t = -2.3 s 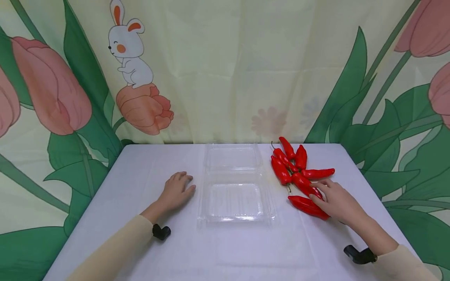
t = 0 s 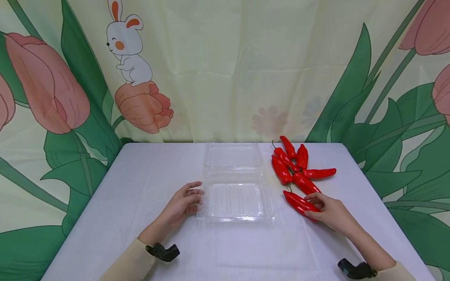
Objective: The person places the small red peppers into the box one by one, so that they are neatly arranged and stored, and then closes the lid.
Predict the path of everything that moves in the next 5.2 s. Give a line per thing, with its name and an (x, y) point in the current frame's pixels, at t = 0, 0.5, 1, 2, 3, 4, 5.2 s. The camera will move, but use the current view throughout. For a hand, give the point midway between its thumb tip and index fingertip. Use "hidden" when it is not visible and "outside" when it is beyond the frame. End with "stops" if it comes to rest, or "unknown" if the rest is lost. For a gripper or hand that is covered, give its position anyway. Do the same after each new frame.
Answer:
red chili pepper: (301, 205) (298, 205) (293, 199) (273, 200) (238, 204) (229, 210) (229, 212)
right hand: (309, 208) (306, 207) (301, 202) (281, 202) (247, 206) (236, 211) (234, 209)

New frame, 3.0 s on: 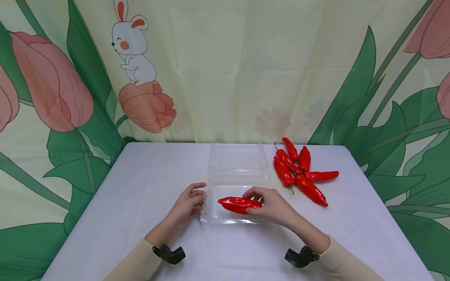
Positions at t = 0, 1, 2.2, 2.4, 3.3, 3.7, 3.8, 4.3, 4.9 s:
red chili pepper: (240, 205) (231, 211) stops
right hand: (248, 207) (238, 211) (236, 210) (236, 209) (247, 195) (256, 191) (259, 190) (270, 186) (284, 184)

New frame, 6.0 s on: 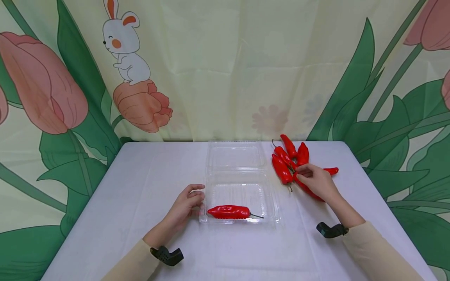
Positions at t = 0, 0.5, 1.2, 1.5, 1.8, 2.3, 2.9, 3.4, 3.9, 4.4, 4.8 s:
red chili pepper: (308, 188) (307, 186) (310, 198) (310, 199) (308, 198) (301, 198) (292, 191) (282, 185) (277, 184) (271, 182) (268, 184)
right hand: (299, 175) (300, 174) (300, 182) (300, 182) (302, 178) (302, 174) (301, 172) (295, 168) (290, 171) (289, 176) (284, 176)

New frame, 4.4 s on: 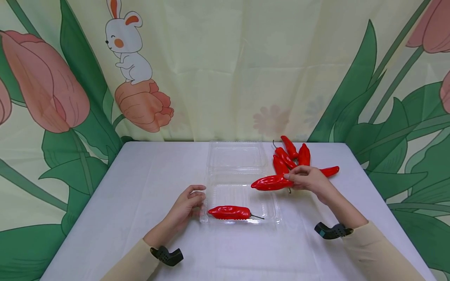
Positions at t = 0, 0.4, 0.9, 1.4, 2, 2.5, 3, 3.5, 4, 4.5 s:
red chili pepper: (272, 183) (269, 184) (263, 187) (259, 191) (257, 194) (252, 195) (246, 198) (240, 199) (232, 200) (229, 199)
right hand: (289, 176) (285, 177) (277, 179) (272, 181) (268, 185) (263, 186) (257, 190) (251, 193) (245, 197) (242, 198)

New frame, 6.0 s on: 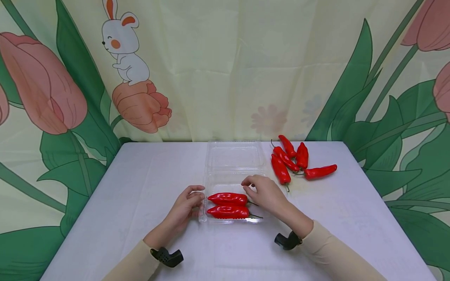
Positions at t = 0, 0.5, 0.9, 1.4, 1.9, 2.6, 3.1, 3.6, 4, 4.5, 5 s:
right hand: (245, 190) (252, 184) (259, 180) (268, 175) (275, 175) (282, 176) (284, 174) (283, 174) (285, 172) stops

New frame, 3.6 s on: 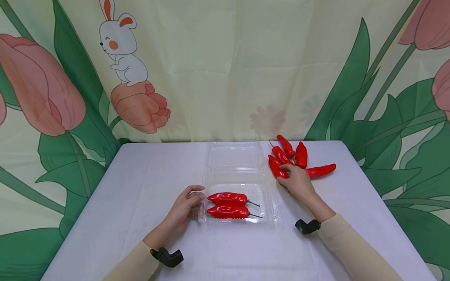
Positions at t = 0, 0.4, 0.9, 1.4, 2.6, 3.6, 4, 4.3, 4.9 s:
red chili pepper: (277, 168) (278, 166) (282, 164) (278, 163) (265, 169) (253, 176) (249, 180) (248, 180) (246, 183)
right hand: (282, 174) (284, 172) (287, 169) (285, 169) (274, 175) (264, 181) (260, 184) (258, 185) (255, 186)

